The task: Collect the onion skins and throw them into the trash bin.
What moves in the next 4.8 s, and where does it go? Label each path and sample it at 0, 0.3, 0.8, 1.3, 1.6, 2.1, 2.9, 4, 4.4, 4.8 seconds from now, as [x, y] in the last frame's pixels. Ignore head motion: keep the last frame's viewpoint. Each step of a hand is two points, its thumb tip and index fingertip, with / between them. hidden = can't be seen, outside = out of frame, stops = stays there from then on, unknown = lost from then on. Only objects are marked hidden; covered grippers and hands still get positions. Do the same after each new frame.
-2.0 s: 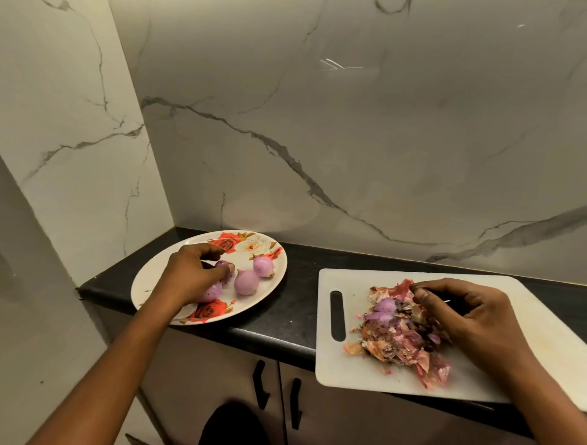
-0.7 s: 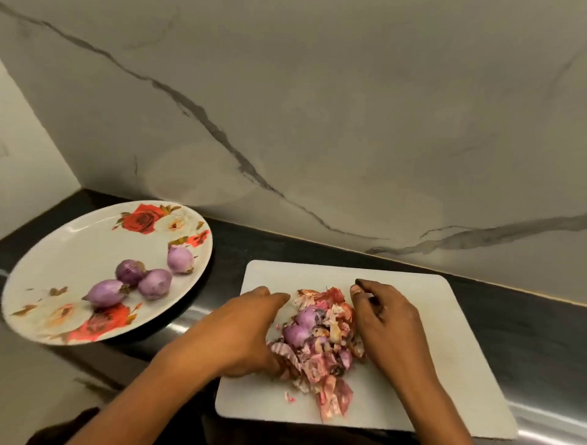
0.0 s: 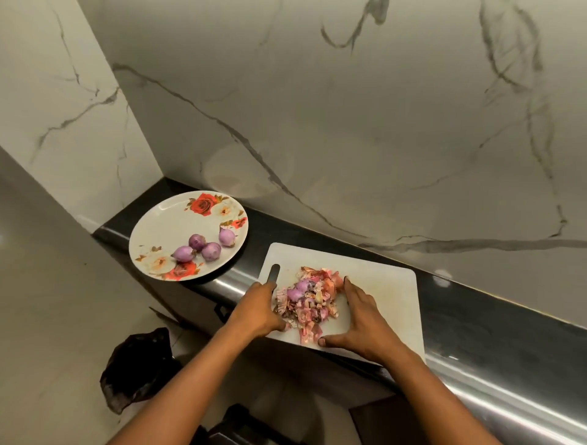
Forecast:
pile of onion skins: [309, 301] [309, 295] [306, 293] [305, 293] [305, 291] [266, 270] [96, 351] [122, 366] hidden hidden
left hand: [290, 328]/[276, 278] [298, 313]/[296, 283] [283, 321]/[288, 269] [302, 298]/[307, 283] [301, 294]/[305, 279] [259, 275]/[263, 255] [87, 362]/[87, 343] [107, 373]/[114, 356] [89, 342]/[95, 330] [177, 315]/[182, 301]
right hand: [317, 337]/[345, 275] [302, 315]/[326, 277] [299, 317]/[325, 262] [309, 301]/[308, 280] [312, 297]/[305, 277] [268, 275]/[266, 252] [88, 353]/[78, 344] [123, 356]/[114, 359] [104, 337]/[91, 330] [196, 309]/[186, 292]

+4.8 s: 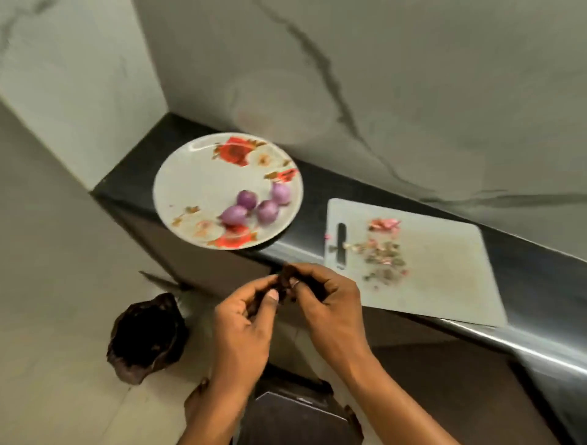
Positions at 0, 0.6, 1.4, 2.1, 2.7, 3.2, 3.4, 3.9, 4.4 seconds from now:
small onion skin scraps: [383, 243] [376, 243] [371, 258] [376, 262] [370, 264] [383, 263] [378, 272] [392, 270] [381, 274]
left hand: [271, 294]/[279, 278] [330, 253]/[334, 231] [339, 244]/[337, 237] [348, 253]/[347, 247] [369, 259]/[368, 254] [373, 244]/[363, 217] [371, 250]/[358, 218] [400, 273]/[384, 241] [375, 311]/[388, 314]
right hand: [297, 285]/[286, 267] [393, 238]/[395, 217] [384, 267]/[374, 251] [388, 275]/[374, 258] [382, 274]/[368, 252] [394, 261]/[401, 231] [387, 279]/[390, 242] [405, 270]/[408, 239] [394, 265]/[393, 236]

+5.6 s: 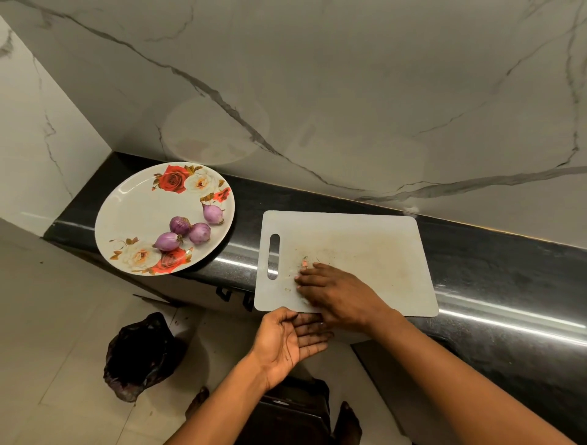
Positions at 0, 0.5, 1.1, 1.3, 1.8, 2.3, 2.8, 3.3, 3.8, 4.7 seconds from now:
small onion skin scraps: [304, 275] [307, 285] [307, 286] [309, 283] [316, 282] [323, 273] [325, 271] [335, 267] [207, 277] [123, 359]
left hand: [301, 314]/[323, 320] [300, 310]/[323, 319] [289, 311]/[311, 313] [290, 311]/[312, 314] [294, 306]/[313, 309] [307, 294]/[294, 263] [309, 287]/[312, 280] [300, 273]/[302, 268] [198, 285]/[199, 278] [115, 367]/[112, 366]
right hand: [311, 304]/[297, 283] [315, 288]/[306, 268] [315, 295]/[302, 281] [312, 279]/[306, 255] [326, 291]/[314, 280] [331, 271]/[323, 264] [333, 271]/[328, 263] [337, 259]/[333, 250] [203, 268]/[194, 262] [127, 351]/[121, 351]

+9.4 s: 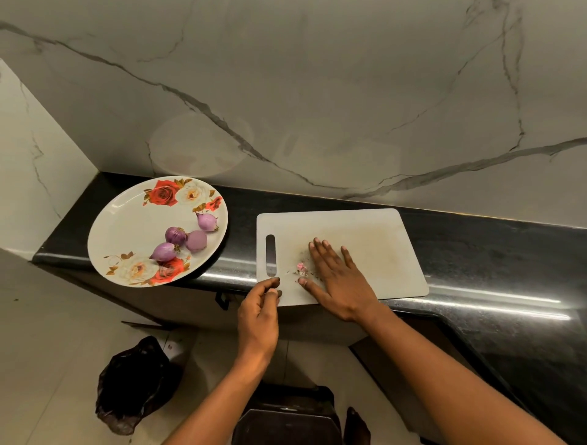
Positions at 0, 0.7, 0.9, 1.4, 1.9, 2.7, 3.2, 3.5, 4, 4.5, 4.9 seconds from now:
fine onion skin crumbs: [303, 271] [303, 275] [303, 276] [300, 275] [298, 273] [299, 279] [298, 297] [298, 309] [294, 318] [292, 319] [288, 321]
left hand: [270, 288]/[279, 277] [270, 303]/[283, 296] [262, 291]/[273, 283] [266, 286]/[275, 276] [261, 291]/[272, 281] [287, 293]/[306, 309] [276, 280]/[306, 307] [277, 279]/[306, 301] [280, 278]/[309, 298] [276, 278]/[307, 296] [278, 279]/[308, 305]
right hand: [304, 279]/[313, 243] [296, 296]/[293, 265] [315, 285]/[322, 250] [295, 296]/[312, 259] [291, 278]/[302, 246] [299, 292]/[303, 253] [293, 297]/[285, 272] [311, 298]/[295, 275] [297, 295]/[298, 262] [300, 314]/[297, 275] [279, 294]/[276, 259]

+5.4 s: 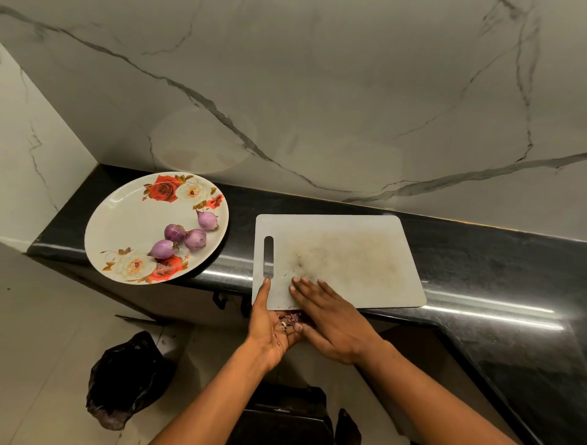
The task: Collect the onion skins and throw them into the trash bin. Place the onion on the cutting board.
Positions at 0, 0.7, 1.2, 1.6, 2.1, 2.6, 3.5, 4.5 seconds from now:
fine onion skin crumbs: [289, 321] [285, 324] [272, 330] [260, 335] [132, 370] [97, 390] hidden hidden
left hand: [274, 279]/[303, 293] [278, 281]/[304, 299] [276, 282]/[298, 299] [254, 311]/[276, 321] [121, 362]/[145, 348] [98, 390]/[102, 381] [82, 378]/[93, 370] [122, 266]/[132, 257]
right hand: [297, 324]/[292, 286] [293, 335]/[286, 297] [286, 350]/[276, 311] [277, 324]/[267, 301] [160, 344]/[150, 336] [115, 379]/[105, 378] [108, 362]/[102, 360] [164, 251]/[153, 248]

